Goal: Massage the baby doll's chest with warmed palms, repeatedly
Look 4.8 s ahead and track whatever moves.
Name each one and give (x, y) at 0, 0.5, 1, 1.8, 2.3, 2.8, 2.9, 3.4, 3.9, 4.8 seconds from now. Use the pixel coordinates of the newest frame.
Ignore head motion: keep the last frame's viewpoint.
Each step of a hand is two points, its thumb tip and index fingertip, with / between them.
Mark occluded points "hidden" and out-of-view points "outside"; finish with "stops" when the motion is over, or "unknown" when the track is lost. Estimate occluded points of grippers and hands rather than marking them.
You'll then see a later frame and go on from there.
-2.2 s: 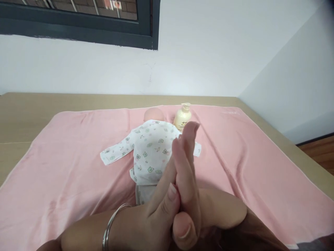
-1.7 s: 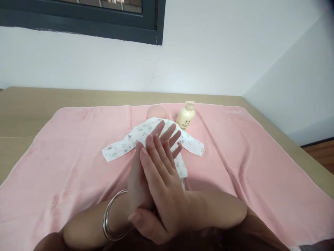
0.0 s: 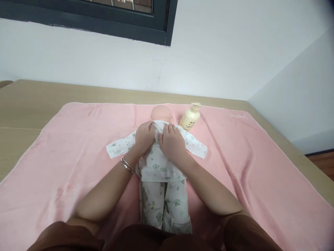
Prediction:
left hand: (152, 125)/(155, 124) (158, 130)/(157, 126) unknown
right hand: (161, 133)/(166, 123) (163, 133)/(166, 127) (164, 131)/(166, 127) (163, 134)/(167, 129) (163, 131)/(166, 128) (164, 130)/(168, 127) (164, 130)/(168, 127) (163, 136)/(168, 130) (163, 134)/(166, 127) (162, 131)/(166, 128)

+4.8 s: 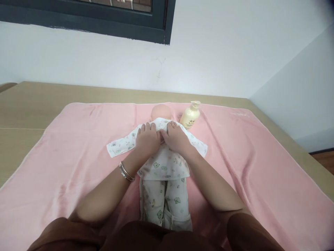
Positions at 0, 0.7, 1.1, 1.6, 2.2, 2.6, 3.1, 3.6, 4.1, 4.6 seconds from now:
right hand: (162, 130)/(166, 127) (164, 129)/(167, 123) (165, 129)/(166, 124) (162, 136)/(165, 126) (159, 136)/(157, 123) (155, 138)/(156, 123) (154, 137)/(157, 123) (153, 138)/(156, 124) (185, 109)/(192, 97) (191, 113)/(192, 97)

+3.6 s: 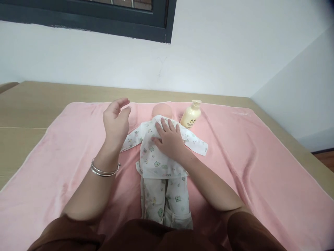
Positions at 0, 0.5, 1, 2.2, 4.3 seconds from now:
left hand: (128, 109)/(130, 101) (161, 111)/(168, 110) (170, 92)/(182, 95) (141, 107)/(152, 104) (166, 116)/(187, 97)
right hand: (153, 137)/(156, 123) (186, 108)/(193, 96) (191, 112)/(193, 96) (183, 116)/(189, 102) (148, 154)/(144, 113)

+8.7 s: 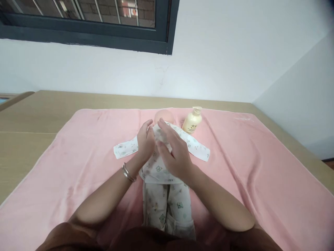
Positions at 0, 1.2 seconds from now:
left hand: (149, 128)/(153, 121) (156, 133)/(158, 129)
right hand: (160, 145)/(156, 124) (161, 141)/(161, 130)

